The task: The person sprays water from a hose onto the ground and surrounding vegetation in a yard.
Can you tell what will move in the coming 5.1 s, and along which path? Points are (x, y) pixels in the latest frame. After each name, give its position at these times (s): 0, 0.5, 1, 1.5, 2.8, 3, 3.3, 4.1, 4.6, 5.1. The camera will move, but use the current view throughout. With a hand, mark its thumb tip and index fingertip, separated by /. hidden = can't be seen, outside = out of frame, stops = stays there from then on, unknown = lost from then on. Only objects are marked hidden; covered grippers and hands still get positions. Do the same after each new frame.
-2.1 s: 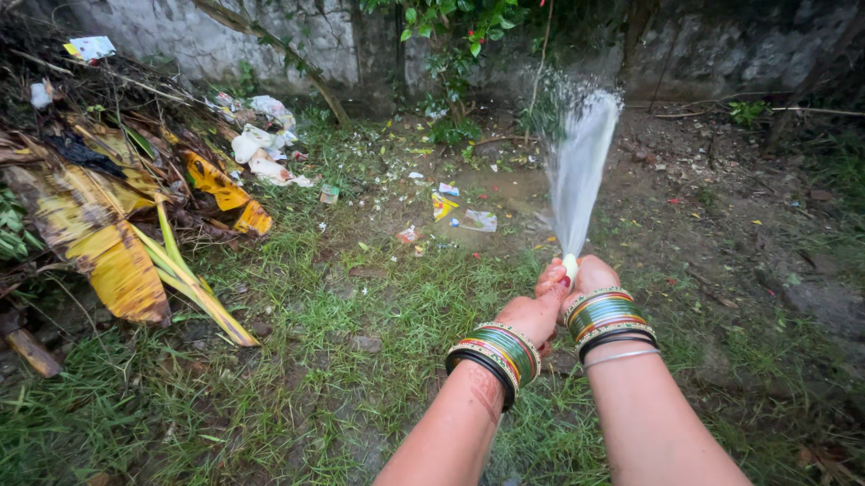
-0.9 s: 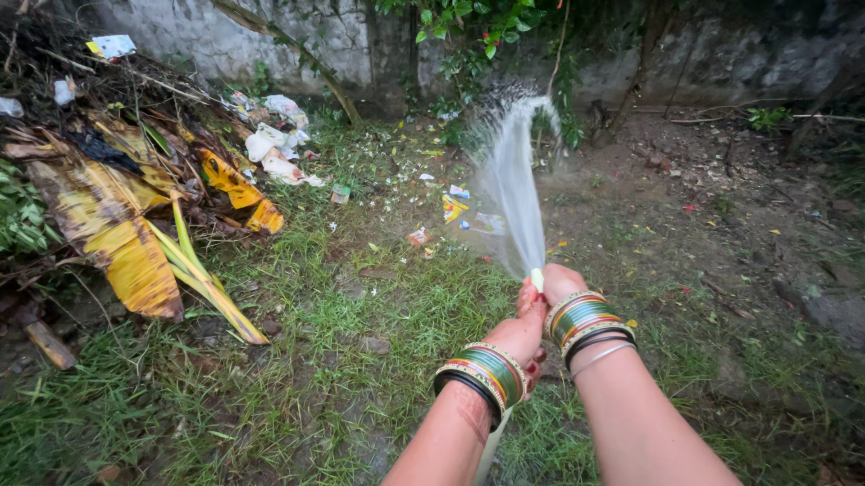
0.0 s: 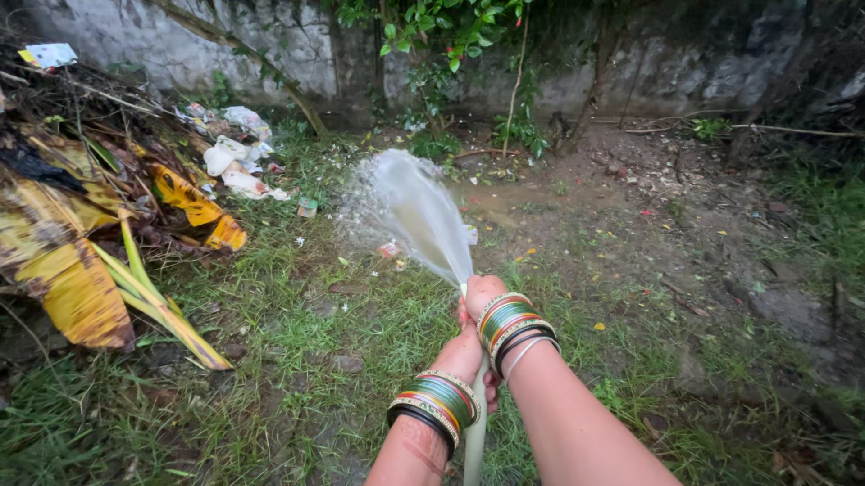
white garden hose: (478, 381) (466, 363) (445, 327) (437, 321) (438, 289) (440, 288) (434, 291) (404, 313) (391, 341) (374, 431)
left hand: (464, 305)/(491, 362) (467, 285)/(481, 318) (434, 282)/(455, 309) (420, 264)/(432, 291) (422, 277)/(441, 284) (422, 275)/(443, 285) (420, 276)/(441, 285) (401, 306)/(411, 307) (379, 336)/(387, 333) (343, 366)/(354, 366)
right hand: (470, 283)/(463, 305) (455, 258)/(445, 282) (453, 257)/(443, 295) (439, 275)/(428, 310) (440, 295)/(444, 307) (441, 296)/(446, 311) (437, 298)/(442, 316) (411, 319)/(421, 337) (396, 349)/(400, 361) (357, 377)/(365, 388)

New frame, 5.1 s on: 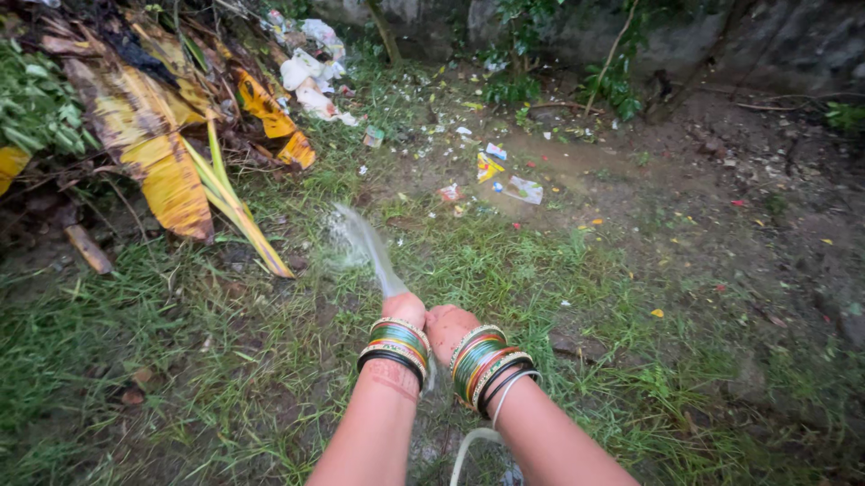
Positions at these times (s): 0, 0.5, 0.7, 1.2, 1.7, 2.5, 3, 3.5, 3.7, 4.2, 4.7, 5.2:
white garden hose: (431, 367) (459, 453) (455, 458) (348, 433) (227, 404) outside outside outside outside outside (145, 482) (130, 463)
left hand: (411, 301)/(421, 304) (368, 310)/(375, 312) (350, 332)/(351, 334) (244, 359)/(237, 352) (197, 409)/(194, 411) outside outside outside outside outside outside/(253, 482) (171, 472)/(226, 485)
right hand: (426, 314)/(431, 327) (379, 335)/(386, 345) (357, 346)/(366, 353) (268, 374)/(278, 375) (236, 405)/(254, 405) outside outside outside outside (113, 478)/outside (98, 468)/outside (84, 450)/(88, 482)

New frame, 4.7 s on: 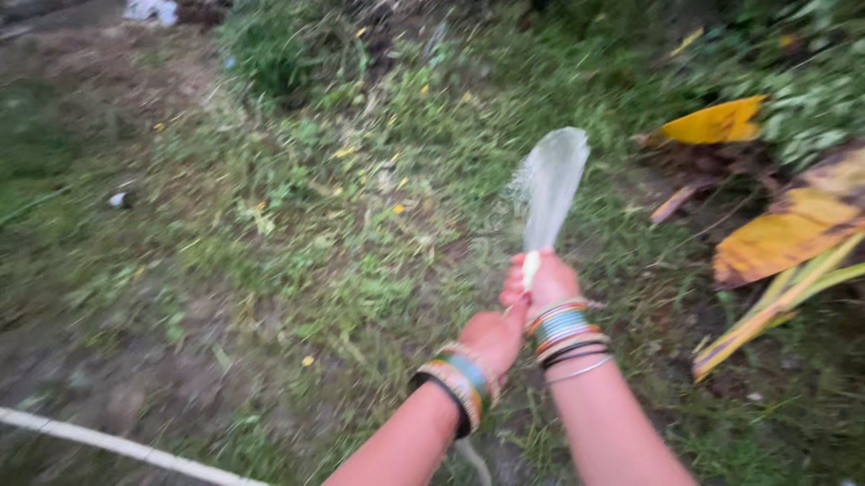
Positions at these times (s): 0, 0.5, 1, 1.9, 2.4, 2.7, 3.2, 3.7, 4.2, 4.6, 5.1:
white garden hose: (530, 271) (546, 258) (566, 251) (551, 292) (557, 301) (563, 296) (583, 293) (586, 290) (583, 290) (592, 278) (605, 280)
left hand: (520, 296)/(515, 345) (539, 277)/(518, 322) (560, 276)/(535, 319) (549, 325)/(540, 363) (555, 329)/(540, 368) (558, 325)/(543, 361) (566, 321)/(549, 361) (566, 326)/(553, 362) (572, 320)/(555, 359) (579, 309)/(563, 351) (588, 313)/(569, 350)
right hand: (542, 248)/(519, 260) (556, 236)/(537, 240) (567, 232)/(554, 231) (563, 262)/(539, 277) (566, 273)/(544, 285) (573, 271)/(551, 282) (596, 277)/(580, 279) (607, 271)/(582, 277) (597, 268)/(576, 274) (593, 262)/(582, 259) (613, 263)/(598, 265)

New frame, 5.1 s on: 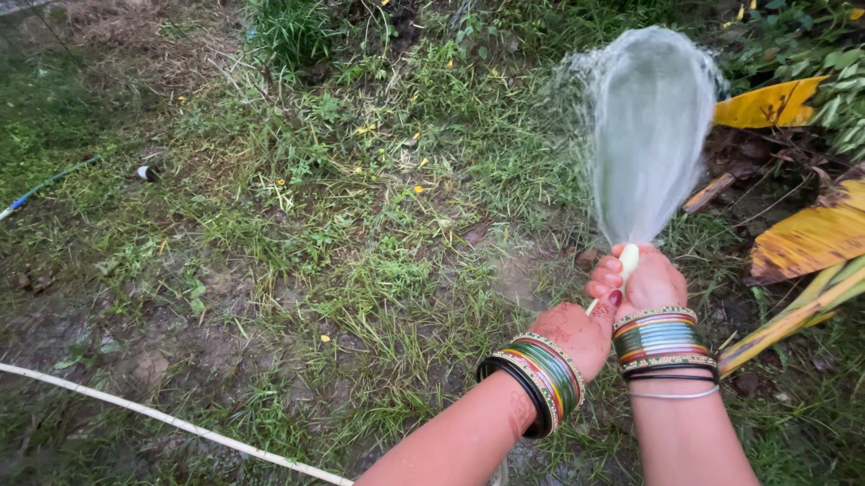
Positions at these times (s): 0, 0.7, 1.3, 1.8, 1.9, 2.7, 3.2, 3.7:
white garden hose: (627, 263) (672, 270) (676, 274) (678, 283) (678, 284) (736, 317) (754, 334) (740, 320)
left hand: (614, 295)/(588, 333) (648, 298)/(616, 339) (654, 300)/(618, 344) (656, 314)/(621, 351) (656, 315)/(622, 356) (706, 347)/(659, 376) (718, 359)/(665, 389) (710, 350)/(658, 385)
right hand: (633, 248)/(618, 249) (676, 264)/(663, 256) (682, 268)/(669, 259) (682, 275)/(669, 267) (681, 276)/(669, 268) (740, 308)/(727, 301) (760, 326)/(747, 317) (754, 311)/(734, 303)

